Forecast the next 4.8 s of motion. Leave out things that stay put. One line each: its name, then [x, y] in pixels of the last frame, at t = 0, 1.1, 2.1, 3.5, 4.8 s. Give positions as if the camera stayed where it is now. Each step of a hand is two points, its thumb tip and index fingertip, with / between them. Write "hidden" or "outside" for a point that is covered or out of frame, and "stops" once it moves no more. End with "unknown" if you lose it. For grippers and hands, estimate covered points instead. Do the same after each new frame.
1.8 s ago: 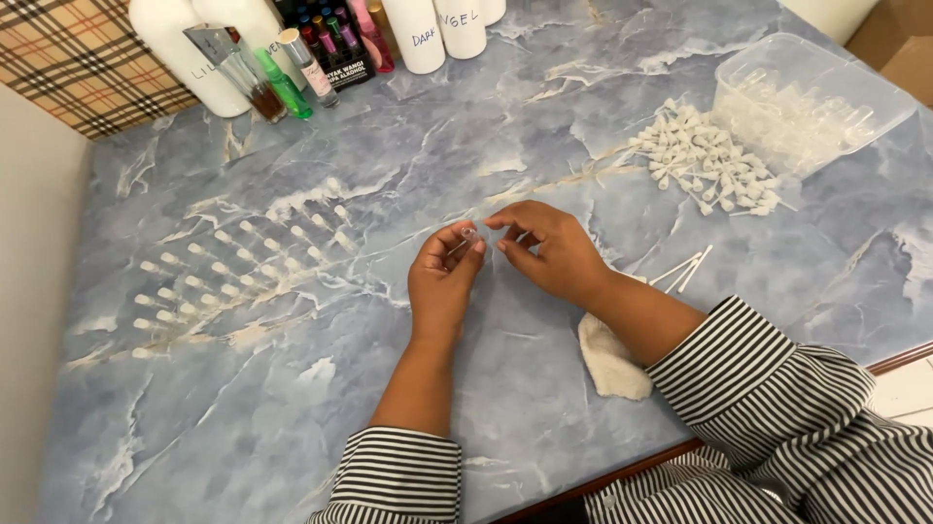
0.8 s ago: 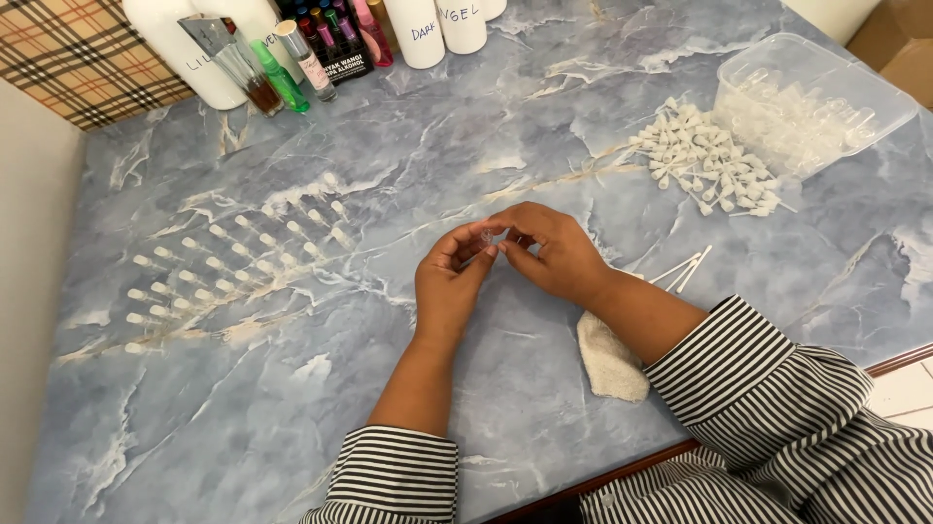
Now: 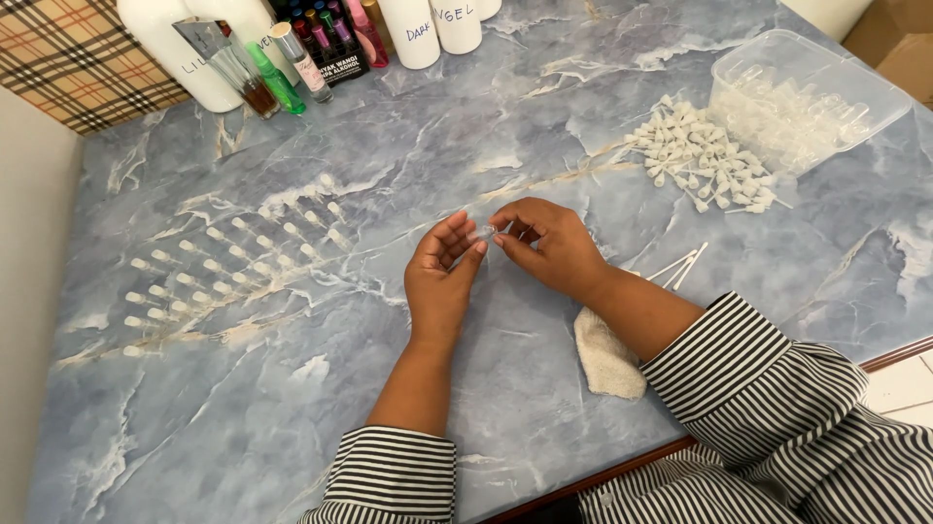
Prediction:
left hand: [486, 245]/[462, 214] [481, 244]/[464, 216] [493, 249]/[479, 222] stops

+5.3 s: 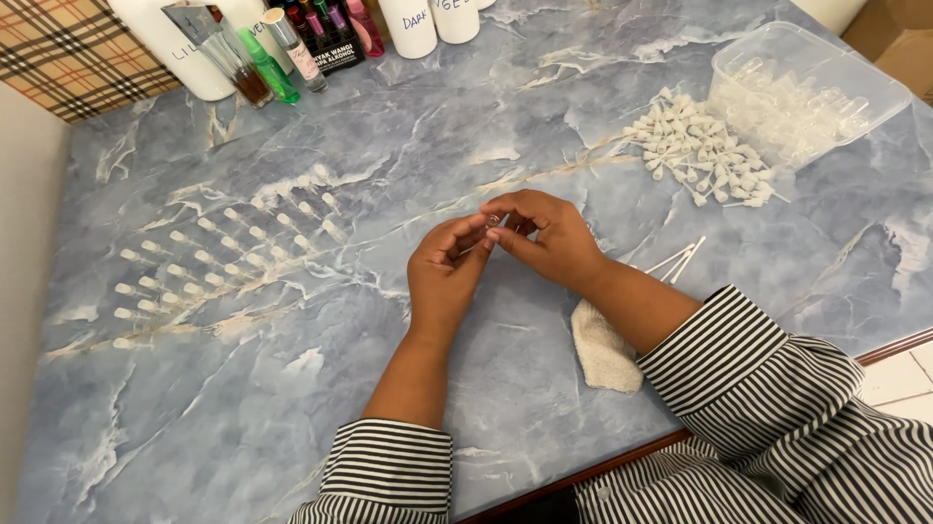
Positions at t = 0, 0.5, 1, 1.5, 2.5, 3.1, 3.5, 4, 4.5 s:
small clear glass vial: [484, 230] [480, 227] [471, 225] [468, 225] [472, 225] [469, 226] [459, 223] [467, 225] [467, 227]
cream cloth: [602, 349] [602, 349] [601, 338] [509, 247] [506, 245] stops
left hand: [493, 238]/[481, 218] [489, 239]/[477, 215] [483, 238]/[468, 212] [484, 237]/[469, 210] [486, 236]/[472, 210] [479, 232]/[468, 211] [469, 229]/[454, 212] [481, 231]/[465, 213] [475, 233]/[466, 212]
right hand: [488, 230]/[484, 207] [561, 199]/[554, 188] [588, 306]/[572, 308] [517, 218]/[498, 204] [493, 215]/[495, 199] [490, 216]/[496, 197] [478, 248]/[483, 227] [492, 226]/[497, 214] [489, 226]/[488, 210]

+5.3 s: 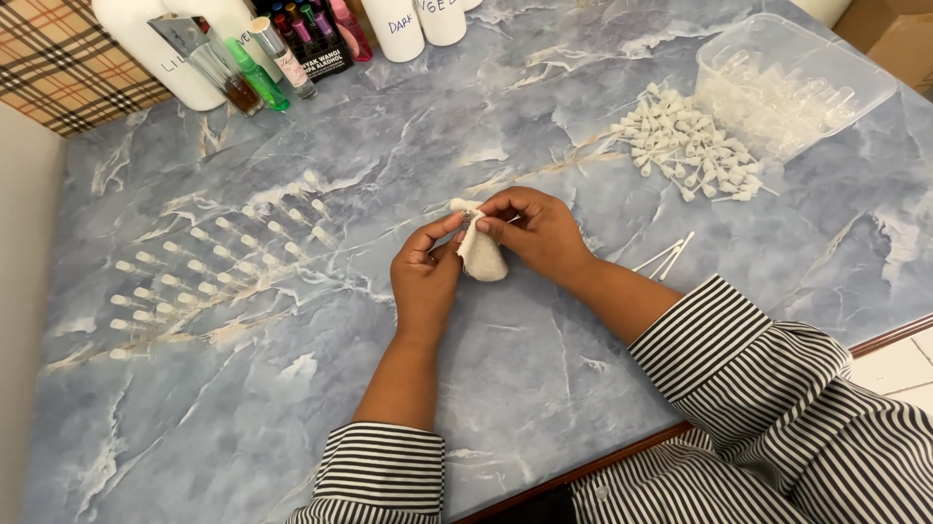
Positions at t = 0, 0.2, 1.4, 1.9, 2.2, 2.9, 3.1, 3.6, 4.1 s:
cream cloth: [480, 245] [477, 244] [485, 243] [485, 240] [492, 246] [494, 241] [491, 238] [481, 233] [499, 243]

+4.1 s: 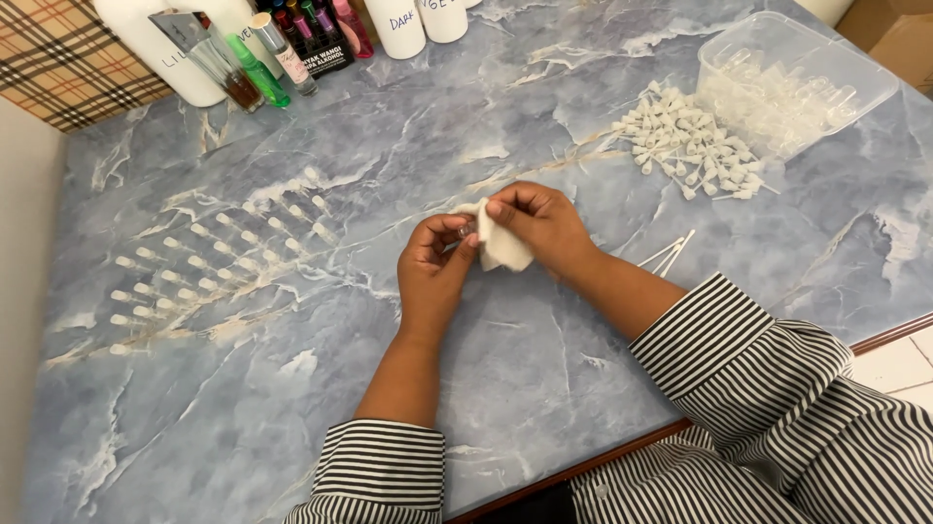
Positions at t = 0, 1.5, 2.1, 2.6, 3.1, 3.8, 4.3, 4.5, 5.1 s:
cream cloth: [500, 240] [508, 312] stops
white cotton swab: [659, 255] [621, 283] [531, 273] [489, 212] [477, 226] [474, 233] [475, 225] [472, 229] [471, 233]
white cotton swab: [666, 259] [623, 285] [545, 292] stops
white cotton swab: [678, 253] [627, 289] [576, 304] stops
right hand: [487, 203]/[486, 205] [640, 275]/[639, 264] [546, 275]/[549, 270] [511, 204]/[513, 202] [493, 215]/[503, 217] [490, 229]/[498, 220] [500, 215]/[497, 212] [500, 219]/[501, 222] [496, 220]/[496, 222]

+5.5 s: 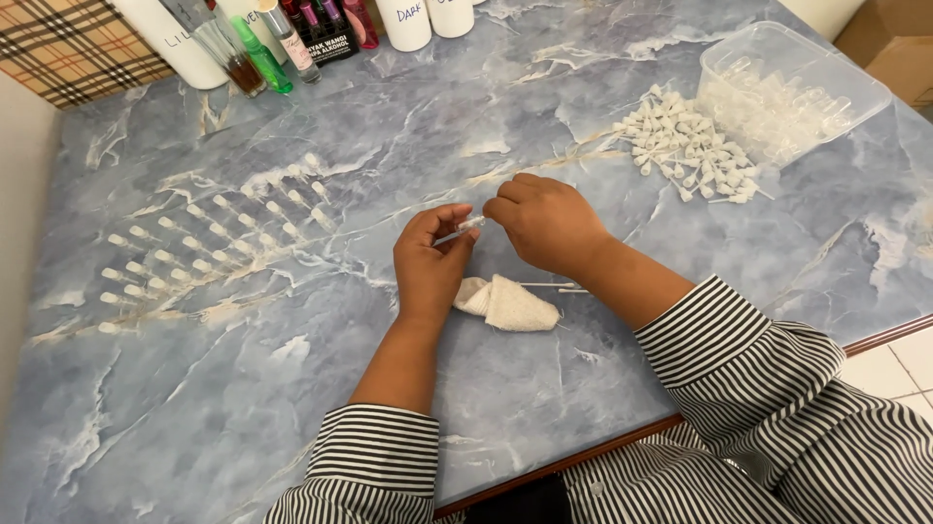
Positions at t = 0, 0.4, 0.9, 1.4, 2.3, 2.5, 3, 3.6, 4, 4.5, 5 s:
small clear glass vial: [452, 234] [451, 234] [452, 233] [455, 232] [453, 230] [451, 223] [448, 209] [458, 215] [467, 214] stops
white cotton swab: [477, 221] [477, 223] [476, 223] [480, 223] [478, 221] [486, 207] [496, 196] [529, 278] [539, 285] stops
left hand: [474, 232]/[467, 209] [476, 231]/[467, 209] [474, 232]/[467, 209] [478, 233]/[473, 211] [475, 230]/[472, 214] [471, 226]/[464, 208] [460, 218]/[452, 201] [473, 223]/[464, 204] [474, 225]/[468, 208] stops
right hand: [501, 212]/[501, 217] [499, 212]/[499, 217] [498, 215]/[498, 218] [501, 217]/[500, 216] [502, 211]/[501, 214] [505, 197]/[504, 201] [513, 190]/[510, 192] [534, 280]/[532, 274] [501, 228]/[496, 209] [489, 242]/[481, 220] [490, 240]/[481, 219]

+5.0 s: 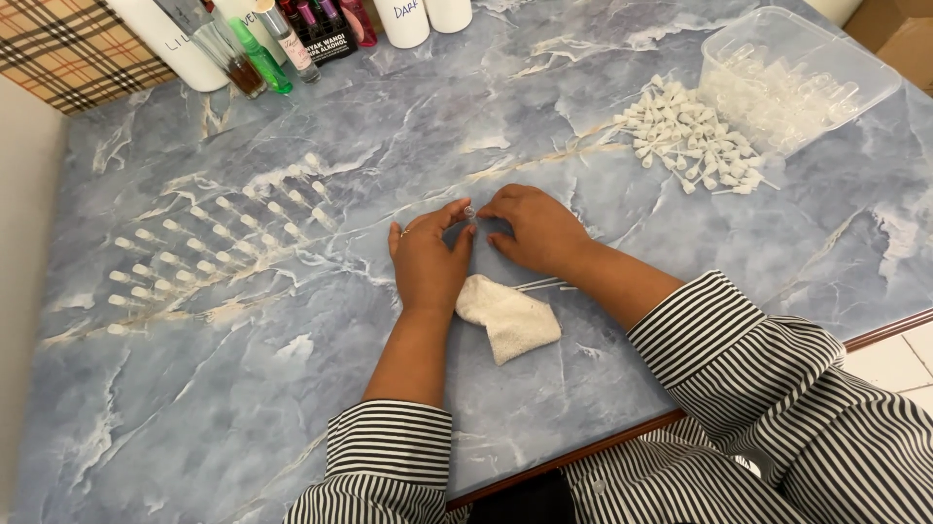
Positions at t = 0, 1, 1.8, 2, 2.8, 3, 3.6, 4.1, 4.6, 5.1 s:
small clear glass vial: [468, 217] hidden hidden hidden [656, 146] [593, 126] [430, 214] stops
white vial cap with applicator stick: hidden hidden [689, 181] [685, 181] [676, 137] [619, 111] [452, 197] [452, 203] [443, 200] [441, 194]
left hand: [471, 230]/[467, 202] [608, 190]/[612, 162] [685, 195]/[686, 181] [688, 193]/[694, 180] [678, 150]/[686, 136] [606, 132]/[616, 107] [447, 202]/[440, 188] [453, 211]/[448, 196] [445, 209]/[436, 197] [446, 205]/[442, 192]
right hand: [490, 238]/[481, 217] [680, 124]/[679, 117] [704, 187]/[701, 195] [701, 185]/[698, 194] [688, 143]/[683, 145] [618, 129]/[618, 121] [456, 202]/[452, 193] [460, 209]/[453, 201] [480, 185]/[471, 179] [520, 278]/[521, 270]

